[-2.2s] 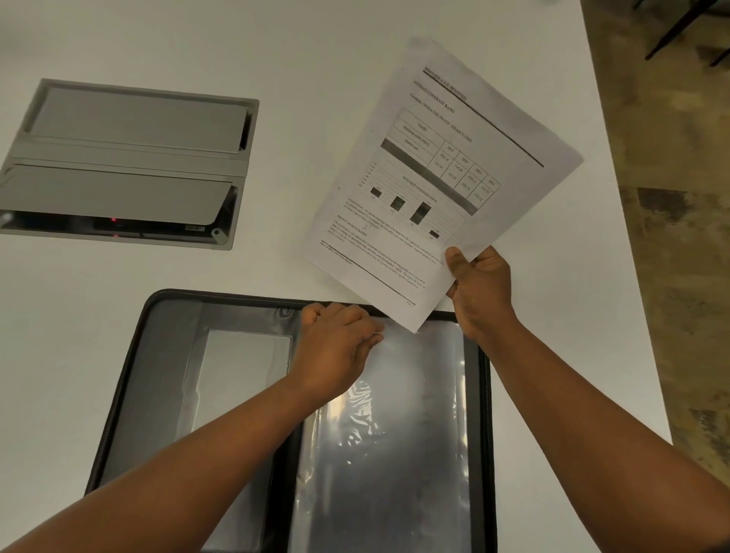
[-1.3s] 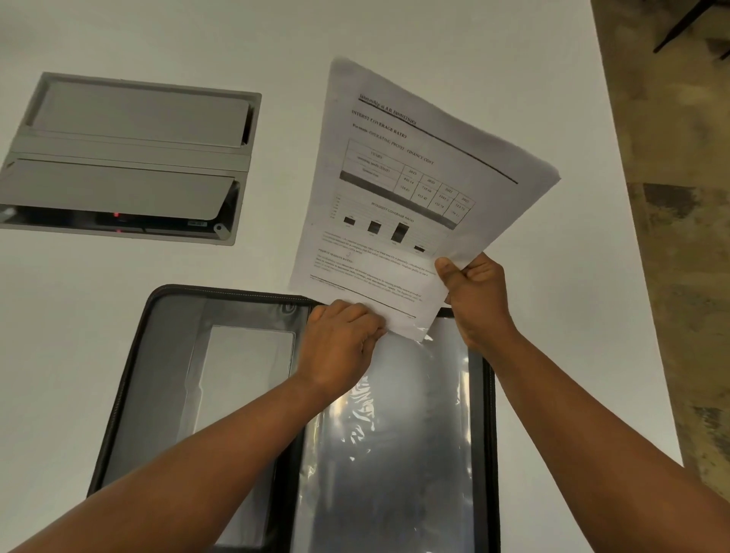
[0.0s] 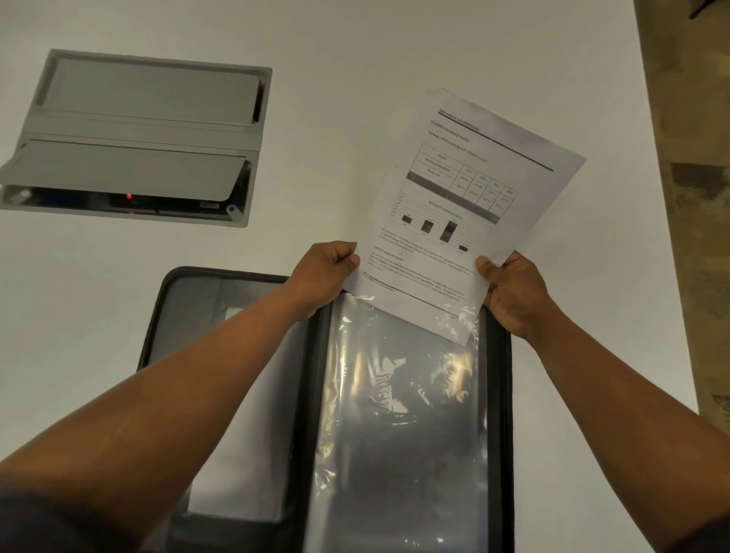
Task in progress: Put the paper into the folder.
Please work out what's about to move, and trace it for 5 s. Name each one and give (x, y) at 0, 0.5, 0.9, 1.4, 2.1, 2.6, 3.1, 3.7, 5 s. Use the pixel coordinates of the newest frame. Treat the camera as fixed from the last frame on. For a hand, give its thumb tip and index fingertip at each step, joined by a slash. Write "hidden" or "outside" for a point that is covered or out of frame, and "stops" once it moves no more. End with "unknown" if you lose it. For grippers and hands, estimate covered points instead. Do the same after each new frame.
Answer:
printed paper sheet with bar chart: (452, 213) (449, 219) (438, 225) (422, 244) (411, 270) (406, 300) (403, 330) (403, 357) (401, 392)
left hand: (355, 257)/(366, 252) (361, 272)/(366, 269) (358, 281)/(366, 270) (356, 260)/(357, 264) (358, 251)/(361, 246) (359, 253)/(366, 246) (360, 256)/(366, 249) (358, 253)/(362, 248) (384, 304)/(383, 290)
right hand: (477, 261)/(473, 242) (476, 264)/(473, 248) (472, 265)/(469, 249) (464, 270)/(457, 255) (459, 270)/(450, 259) (462, 268)/(452, 261) (461, 267)/(451, 261) (460, 268)/(450, 267) (429, 288)/(418, 284)

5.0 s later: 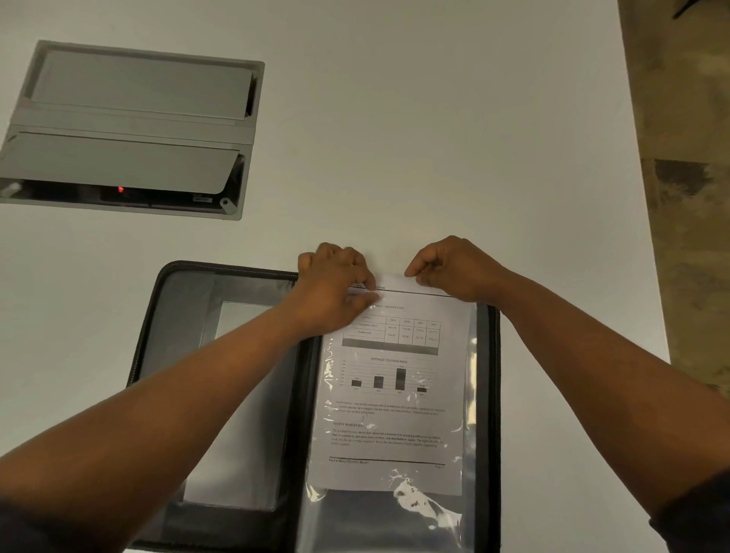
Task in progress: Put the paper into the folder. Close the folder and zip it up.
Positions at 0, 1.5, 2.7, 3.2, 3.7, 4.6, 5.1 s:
printed paper sheet with bar chart: (394, 379) (390, 415) (388, 427) (391, 417) (391, 405) (409, 397) (409, 397)
left hand: (377, 294)/(375, 281) (380, 303)/(378, 308) (361, 392)/(345, 335) (372, 415)/(348, 347) (367, 523)/(351, 457) (157, 406)/(130, 389) (64, 395)/(70, 432)
right hand: (420, 278)/(410, 274) (410, 328)/(407, 303) (395, 379)/(405, 329) (403, 407)/(423, 354) (400, 485)/(415, 426) (265, 465)/(284, 418) (258, 464)/(283, 413)

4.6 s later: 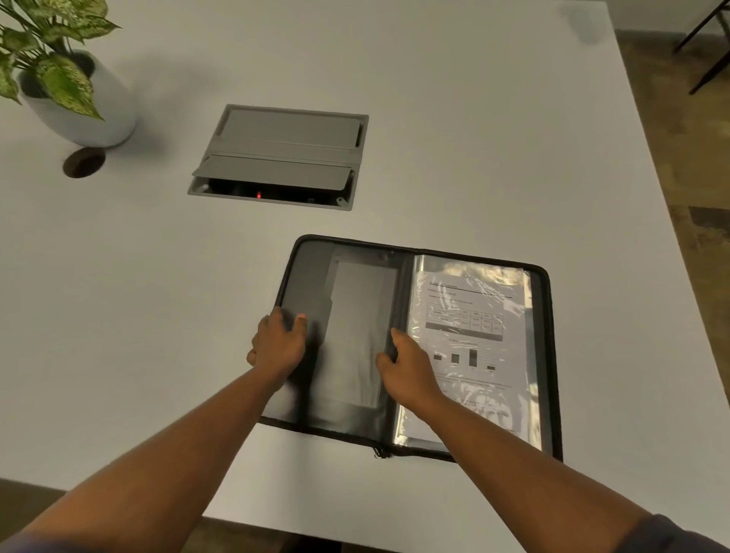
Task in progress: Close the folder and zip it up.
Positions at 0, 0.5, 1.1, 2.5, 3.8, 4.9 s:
navy blue zip folder: (404, 347) (399, 343) (483, 351) (480, 355) (481, 343) (482, 342)
left hand: (301, 316)/(277, 311) (274, 276)/(271, 302) (496, 303)/(487, 283) (429, 412)/(432, 372) (390, 451)/(395, 454) (380, 432)/(385, 435)
right hand: (381, 352)/(390, 329) (381, 343)/(392, 321) (520, 292)/(495, 283) (527, 396)/(544, 373) (400, 452)/(404, 464) (470, 456)/(472, 471)

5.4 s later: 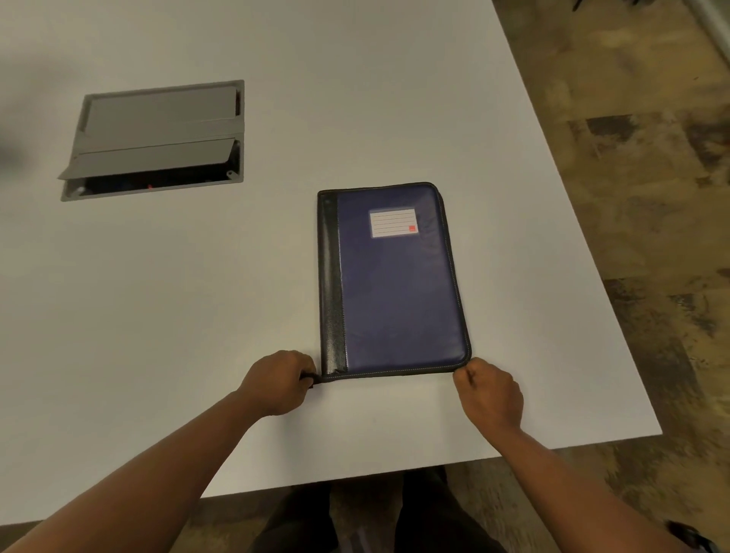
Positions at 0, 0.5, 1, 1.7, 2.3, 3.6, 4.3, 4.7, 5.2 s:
left hand: (306, 377)/(311, 382) (411, 371)/(413, 318) (446, 373)/(468, 327) (453, 374)/(475, 323) (474, 322)/(467, 316) (451, 236)/(456, 241) (442, 200)/(446, 202) (441, 200)/(445, 200) (427, 178)/(425, 177)
right hand: (462, 370)/(466, 388) (468, 368)/(468, 374) (469, 368)/(469, 375) (477, 329)/(478, 339) (479, 324)/(473, 319) (461, 341)/(472, 351) (450, 261)/(458, 265) (435, 223)/(443, 228) (434, 226)/(443, 230)

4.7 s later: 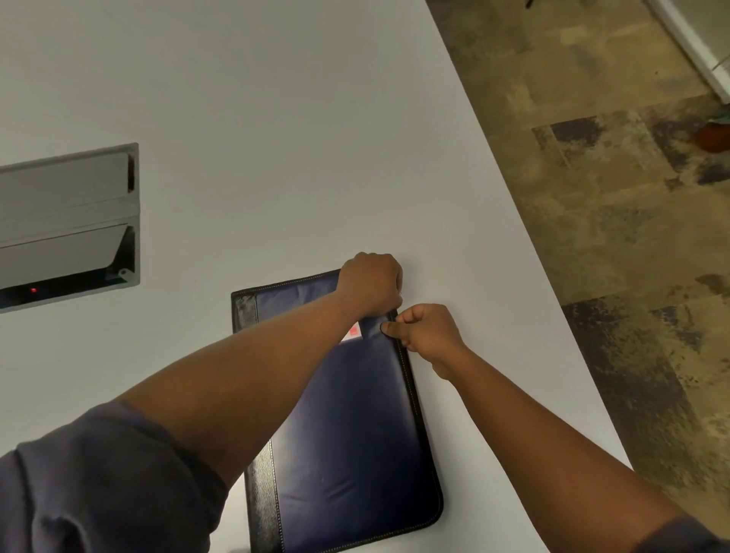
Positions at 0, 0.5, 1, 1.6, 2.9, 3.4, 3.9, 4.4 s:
navy blue zip folder: (333, 408) (331, 407) (335, 404) (334, 406) (333, 408) (329, 411) (323, 411) (306, 385)
left hand: (390, 293)/(394, 294) (370, 263)/(368, 261) (295, 275)/(288, 271) (251, 284)/(242, 284) (249, 297)/(244, 289) (258, 399)/(237, 356) (268, 497)/(243, 451) (252, 466)/(227, 425)
right hand: (384, 328)/(395, 332) (384, 329)/(395, 333) (385, 328)/(395, 333) (384, 328)/(395, 333) (384, 325)/(394, 330) (379, 408)/(397, 373) (384, 451)/(410, 406) (366, 419)/(389, 386)

